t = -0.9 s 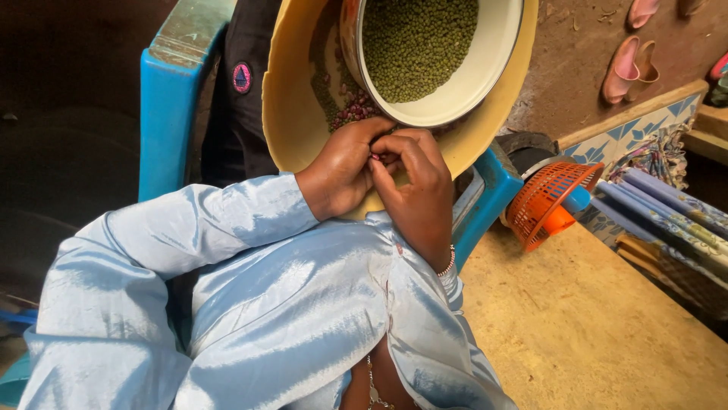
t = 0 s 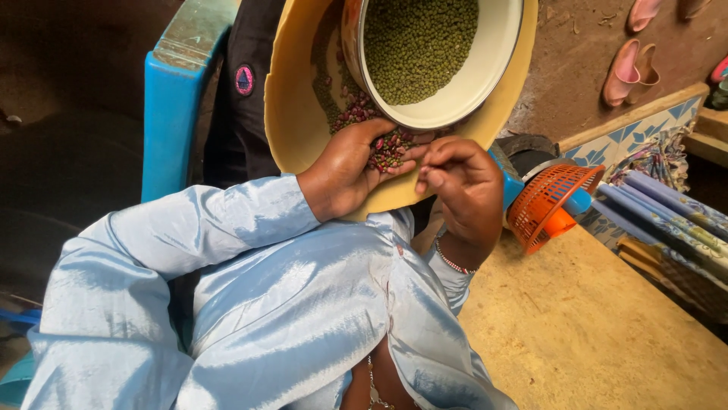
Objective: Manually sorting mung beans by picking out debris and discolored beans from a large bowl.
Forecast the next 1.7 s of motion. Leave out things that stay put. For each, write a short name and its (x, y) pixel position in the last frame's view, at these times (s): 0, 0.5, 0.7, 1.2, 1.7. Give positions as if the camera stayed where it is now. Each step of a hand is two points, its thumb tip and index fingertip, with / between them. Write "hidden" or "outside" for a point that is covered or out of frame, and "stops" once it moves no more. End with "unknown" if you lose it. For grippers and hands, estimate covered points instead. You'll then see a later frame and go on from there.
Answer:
left hand: (393, 118)/(401, 129) (393, 123)/(415, 134) (393, 122)/(408, 133) stops
right hand: (429, 172)/(435, 160) (461, 146)/(460, 131) (420, 153)/(425, 134) (389, 153)/(406, 132) (392, 151)/(397, 142)

